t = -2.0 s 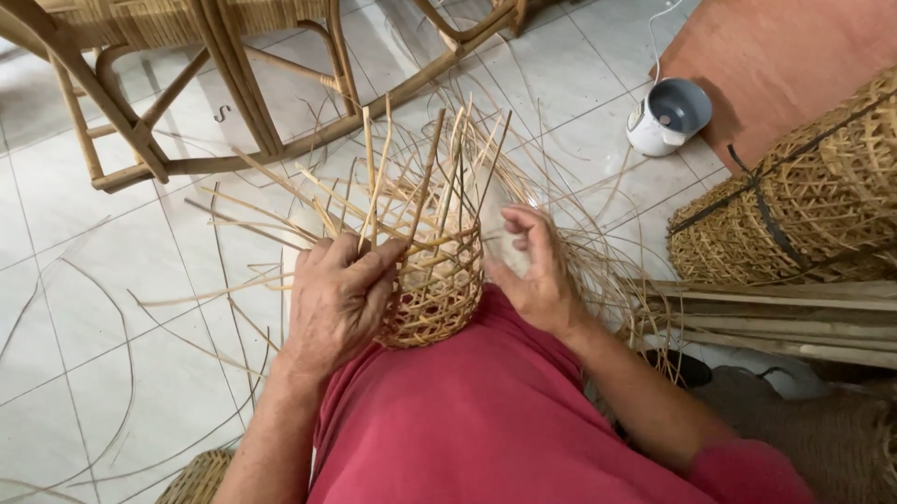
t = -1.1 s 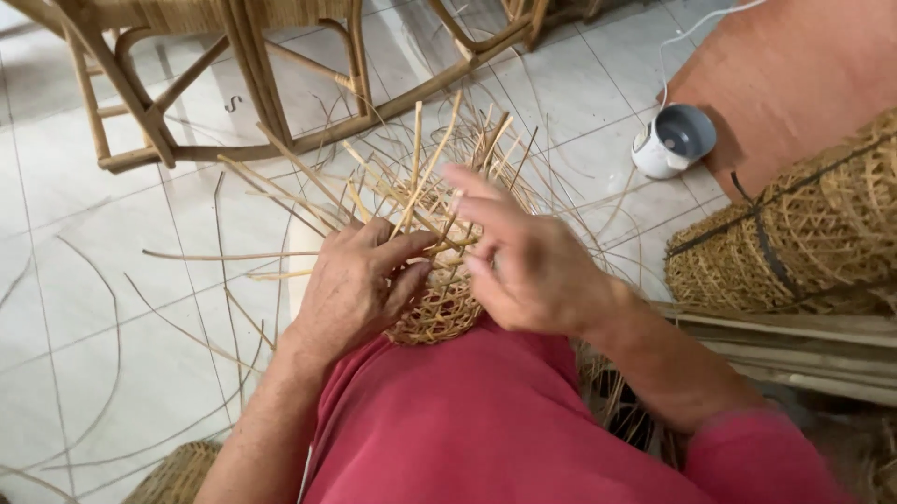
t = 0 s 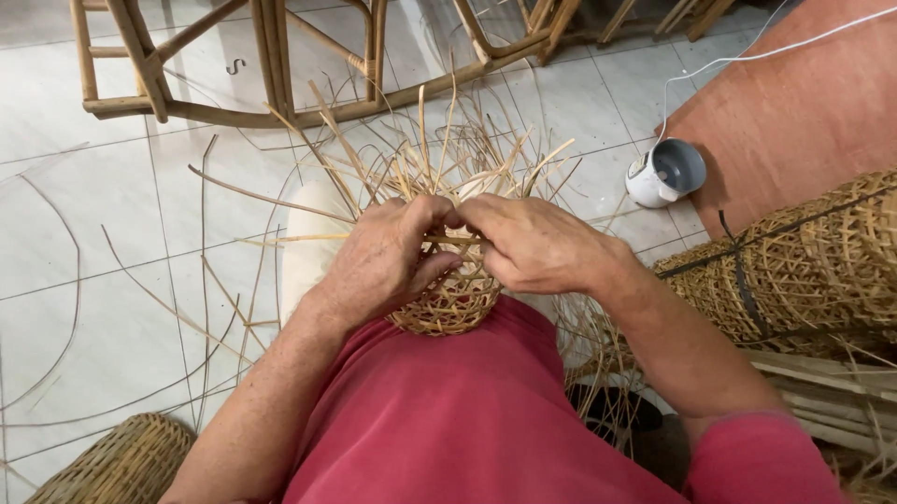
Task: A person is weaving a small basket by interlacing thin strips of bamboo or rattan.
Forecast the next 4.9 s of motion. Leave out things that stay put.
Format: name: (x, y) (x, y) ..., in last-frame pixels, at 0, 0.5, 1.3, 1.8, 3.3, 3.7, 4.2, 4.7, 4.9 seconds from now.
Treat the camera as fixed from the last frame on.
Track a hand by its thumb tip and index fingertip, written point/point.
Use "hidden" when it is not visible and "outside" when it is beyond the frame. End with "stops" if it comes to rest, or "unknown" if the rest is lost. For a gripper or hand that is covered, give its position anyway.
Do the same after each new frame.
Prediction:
small unfinished woven rattan basket: (444, 273) (453, 271) (468, 272) (466, 273) (475, 273) (474, 273) (467, 278) stops
left hand: (458, 255)/(455, 217) (440, 253)/(437, 219) (445, 219)/(461, 211) (453, 215)/(425, 215) (466, 218)/(457, 193) (452, 249)/(474, 227) (453, 244)/(447, 246) (462, 245)/(446, 251) (457, 236)/(455, 244)
right hand: (488, 242)/(461, 230) (473, 237)/(465, 249) (492, 233)/(495, 245) (479, 236)/(468, 241) (486, 246)/(492, 260) (484, 234)/(491, 255) (476, 238)/(483, 253) (469, 241)/(480, 254) (470, 238)/(470, 251)

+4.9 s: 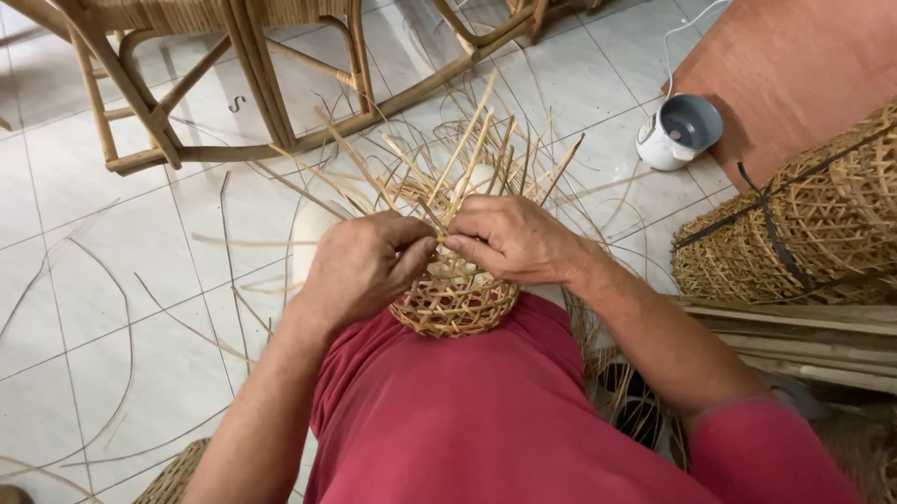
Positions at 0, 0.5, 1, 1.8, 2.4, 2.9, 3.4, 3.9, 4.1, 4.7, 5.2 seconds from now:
left hand: (432, 238)/(436, 245) (430, 246)/(444, 235) (430, 243)/(435, 235) (440, 261)/(446, 226) (447, 266)/(451, 237) (451, 271)/(437, 249) (430, 250)/(424, 243) (416, 274)/(407, 266) (387, 271)/(391, 236) (439, 230)/(438, 220) (442, 224)/(426, 225)
right hand: (451, 236)/(456, 249) (450, 243)/(460, 248) (451, 234)/(462, 245) (512, 223)/(533, 155) (483, 246)/(432, 213) (469, 234)/(444, 234) (469, 231)/(459, 240) (457, 233)/(464, 245) (454, 235)/(462, 247) (470, 240)/(471, 251) (461, 242)/(452, 241)

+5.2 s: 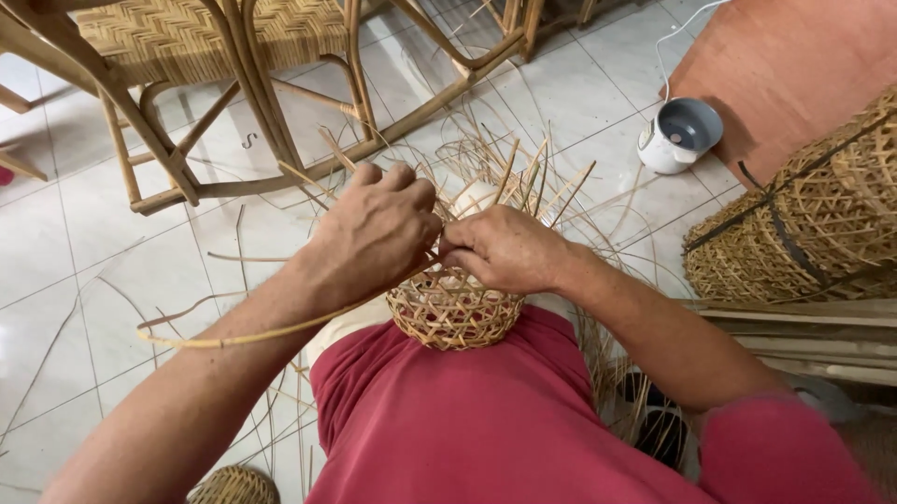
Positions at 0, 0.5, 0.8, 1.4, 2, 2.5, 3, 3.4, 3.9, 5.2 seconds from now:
small unfinished woven rattan basket: (454, 287) (455, 286) (461, 279) (470, 297) (440, 286) stops
left hand: (428, 241)/(414, 243) (393, 283)/(391, 286) (423, 305)/(422, 303) (436, 226)/(420, 209) (408, 266)/(414, 252) (419, 270)/(427, 255) (415, 266)/(424, 266) (417, 267)/(428, 260) (419, 266)/(433, 260) (434, 277)/(444, 250)
right hand: (449, 257)/(442, 258) (446, 263)/(445, 266) (455, 245)/(458, 259) (443, 268)/(461, 272) (446, 254)/(456, 265) (447, 257)/(454, 265) (444, 254)/(446, 269) (454, 255)/(450, 269) (455, 253)/(450, 266) (458, 283)/(460, 262)

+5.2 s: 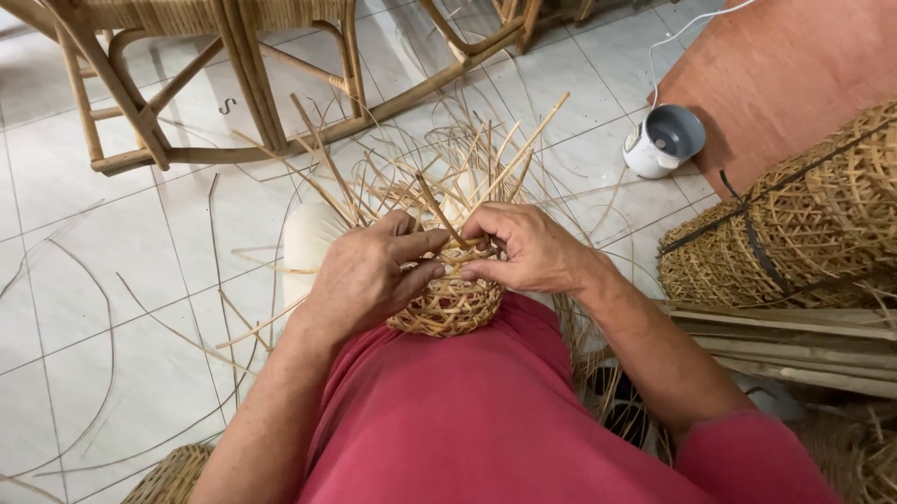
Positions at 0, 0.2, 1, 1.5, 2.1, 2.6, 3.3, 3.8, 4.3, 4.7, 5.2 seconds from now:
small unfinished woven rattan basket: (444, 276) (443, 275) (428, 268) (426, 244) (446, 239) (461, 268) stops
left hand: (440, 261)/(452, 234) (436, 251)/(448, 238) (424, 277)/(434, 268) (478, 349)/(510, 327) (475, 327)/(486, 317) (450, 239)/(471, 233) (447, 250)/(473, 225) (452, 250)/(471, 229) (455, 252)/(457, 250) (454, 250)/(465, 239) (455, 244)/(467, 240)
right hand: (462, 269)/(466, 247) (461, 271)/(466, 249) (520, 272)/(527, 244) (536, 221)/(502, 238) (546, 244)/(517, 220) (582, 254)/(582, 207) (506, 222)/(494, 198) (468, 219)/(449, 169) (448, 215)/(436, 211) (458, 204)/(450, 182) (480, 222)/(473, 213)

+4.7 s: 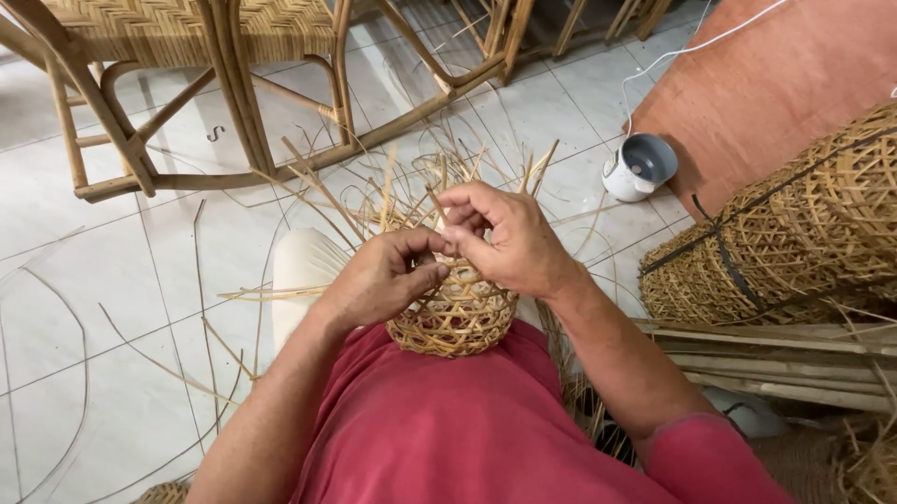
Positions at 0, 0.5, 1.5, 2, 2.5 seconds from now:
left hand: (446, 273)/(457, 262) (448, 267)/(459, 263) (452, 270)/(460, 247) (447, 280)/(439, 263) (446, 280)/(438, 258)
right hand: (450, 229)/(442, 209) (472, 246)/(465, 237) (643, 190)/(722, 144) (482, 255)/(433, 223) (462, 271)/(460, 269)

